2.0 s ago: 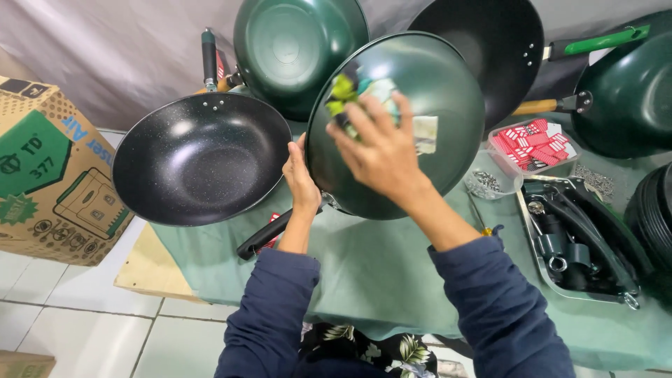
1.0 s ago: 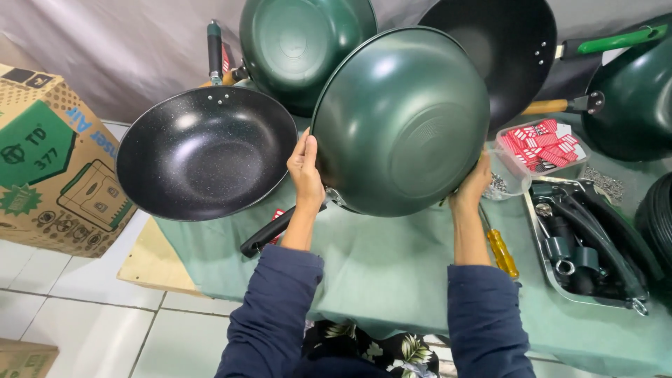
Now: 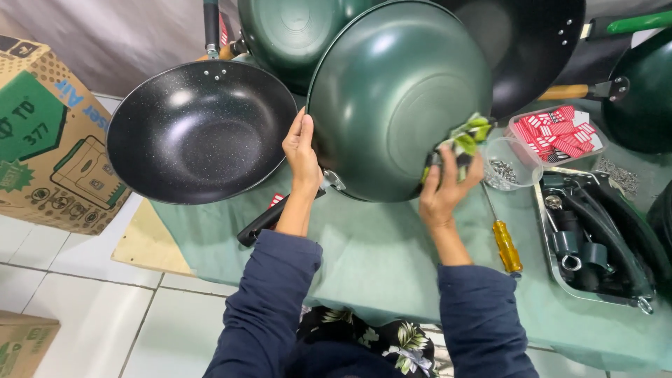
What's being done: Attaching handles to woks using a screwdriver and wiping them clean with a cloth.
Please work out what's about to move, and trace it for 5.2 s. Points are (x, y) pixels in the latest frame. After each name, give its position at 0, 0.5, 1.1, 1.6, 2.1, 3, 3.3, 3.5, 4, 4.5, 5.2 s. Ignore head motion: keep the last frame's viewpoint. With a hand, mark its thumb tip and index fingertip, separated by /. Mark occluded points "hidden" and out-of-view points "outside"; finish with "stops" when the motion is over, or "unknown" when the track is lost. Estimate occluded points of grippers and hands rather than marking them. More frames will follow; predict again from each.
green patterned cloth: (460, 146) (421, 155) (396, 174) (434, 154) (473, 150) (466, 148) (407, 170) (365, 181) (357, 73) (370, 55) (361, 53)
left hand: (304, 118)/(308, 106) (305, 120)/(309, 107) (306, 123)/(309, 110) (308, 124)/(312, 109) (305, 123)/(309, 109) (306, 123)/(310, 109) (305, 123)/(310, 110) (292, 120)/(319, 103) (281, 120)/(314, 102) (282, 124)/(315, 105) (283, 127)/(313, 110)
right hand: (437, 167)/(444, 147) (392, 187)/(389, 174) (376, 199)/(369, 193) (395, 194)/(408, 165) (454, 164)/(469, 143) (443, 171)/(453, 147) (376, 203)/(375, 185) (347, 202)/(347, 200) (319, 101)/(320, 97) (327, 80)/(336, 79) (324, 80)/(332, 71)

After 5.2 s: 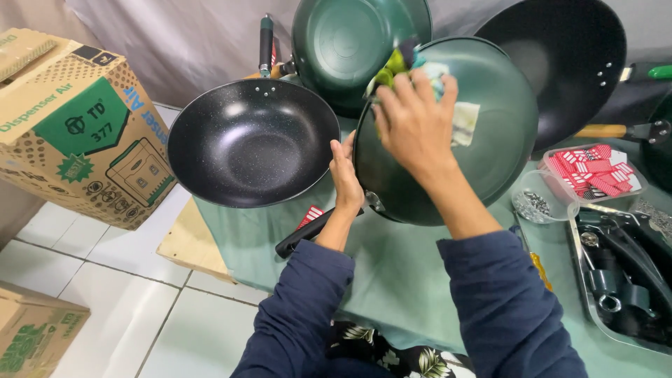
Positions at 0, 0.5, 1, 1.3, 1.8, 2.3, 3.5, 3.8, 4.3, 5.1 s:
green patterned cloth: (416, 82) (390, 124) (449, 118) (443, 156) (445, 150) (486, 84) (491, 68) (527, 125) (506, 185) (528, 172)
left hand: (332, 143)/(359, 129) (333, 139)/(363, 127) (333, 144)/(360, 128) (336, 142)/(360, 126) (339, 140)/(362, 126) (339, 140)/(364, 128) (343, 138)/(361, 127) (345, 135)/(359, 122) (353, 135)/(355, 122) (364, 137)/(367, 125)
right hand: (378, 104)/(387, 96) (360, 149)/(360, 137) (415, 154)/(424, 127) (414, 198)/(413, 179) (414, 184)/(414, 163) (464, 106)/(465, 84) (473, 76)/(472, 62) (536, 120)/(532, 109) (525, 166)/(522, 157) (531, 174)/(543, 160)

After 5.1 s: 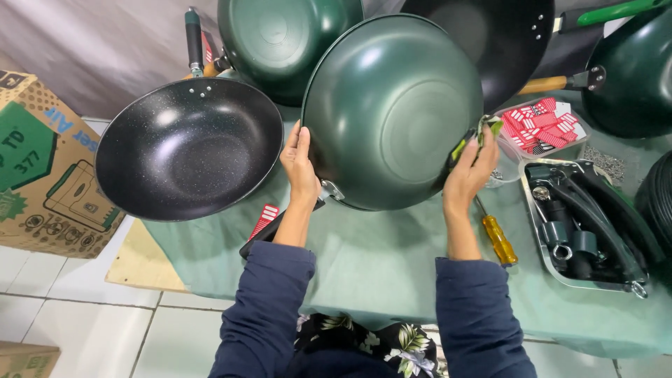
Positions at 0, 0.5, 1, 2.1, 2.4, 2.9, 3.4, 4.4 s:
green patterned cloth: (474, 141) (403, 150) (388, 172) (363, 190) (387, 172) (399, 172) (472, 136) (360, 50)
left hand: (303, 130)/(305, 116) (301, 129)/(303, 116) (301, 129)/(302, 117) (300, 131)/(301, 121) (299, 130)/(301, 120) (302, 130)/(303, 119) (303, 134)/(306, 121) (276, 137)/(306, 122)
right hand: (477, 142)/(486, 126) (385, 180)/(387, 178) (369, 198)/(367, 196) (351, 219)/(347, 212) (369, 204)/(372, 201) (372, 205)/(377, 195) (460, 149)/(487, 127) (330, 65)/(331, 64)

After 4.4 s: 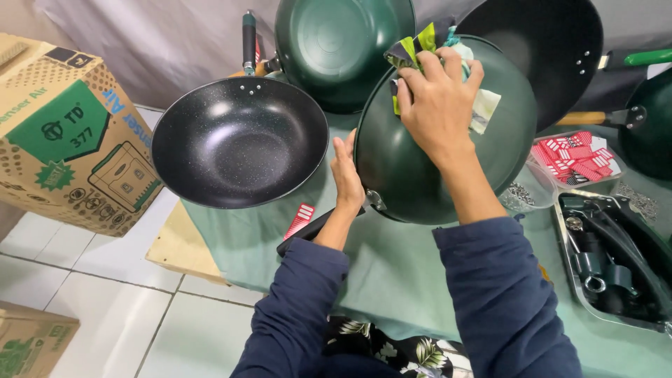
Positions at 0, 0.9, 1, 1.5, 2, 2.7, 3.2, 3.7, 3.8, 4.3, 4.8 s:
dark green wok with black handle: (445, 129) (443, 128) (443, 128) (444, 129) (439, 132) (440, 132) (433, 132) (437, 130) (437, 129) (434, 132) (429, 137)
green patterned cloth: (436, 65) (398, 116) (394, 116) (443, 65) (484, 50) (526, 136) (490, 137) (396, 190) (397, 192) (397, 199) (491, 178)
right hand: (403, 76)/(403, 75) (366, 141)/(366, 131) (366, 143)/(364, 134) (405, 90)/(409, 80) (476, 60)/(474, 49) (521, 143)/(528, 127) (464, 160)/(468, 141) (380, 215)/(373, 208) (383, 214)/(377, 209) (385, 224)/(377, 219) (471, 196)/(483, 175)

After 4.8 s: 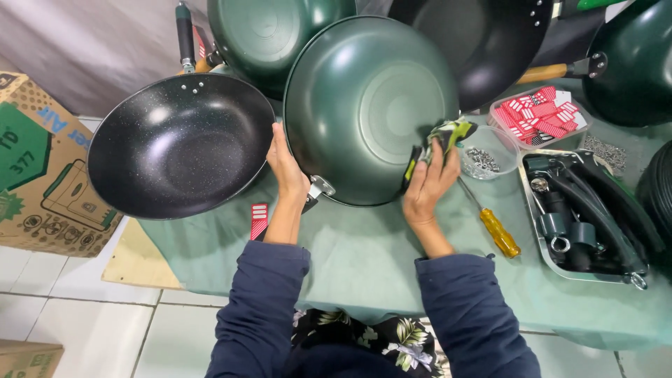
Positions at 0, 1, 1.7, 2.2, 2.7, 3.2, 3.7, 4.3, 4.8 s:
dark green wok with black handle: (372, 110) (386, 106) (387, 106) (390, 105) (389, 106) (390, 106) (394, 105) stops
green patterned cloth: (441, 144) (487, 84) (312, 85) (360, 76) (442, 52) (459, 81) (417, 122) (471, 94) (356, 175)
left hand: (277, 123)/(290, 112) (297, 134)/(296, 119) (281, 132)/(306, 120) (284, 132)/(302, 114) (283, 131)/(301, 111) (286, 134)/(301, 113) (287, 136)/(300, 116) stops
right hand: (424, 165)/(433, 142) (489, 92)/(491, 76) (287, 108)/(293, 107) (322, 106)/(324, 94) (408, 87)/(414, 53) (423, 105)/(483, 73) (392, 145)/(398, 134) (481, 86)/(493, 64) (360, 196)/(344, 185)

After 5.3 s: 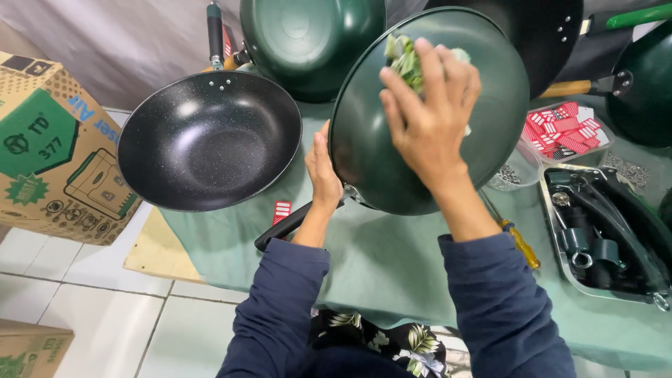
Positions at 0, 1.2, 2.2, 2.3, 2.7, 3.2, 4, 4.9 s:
dark green wok with black handle: (429, 111) (417, 113) (417, 113) (418, 113) (417, 112) (416, 115) stops
green patterned cloth: (418, 65) (459, 147) (427, 165) (461, 150) (393, 183) (479, 152) (440, 160) (425, 168)
right hand: (385, 87)/(384, 72) (441, 169)/(443, 147) (405, 189)/(406, 172) (441, 174)/(445, 153) (375, 203)/(369, 195) (456, 173)/(463, 152) (420, 185)/(422, 166) (409, 193)/(408, 174)

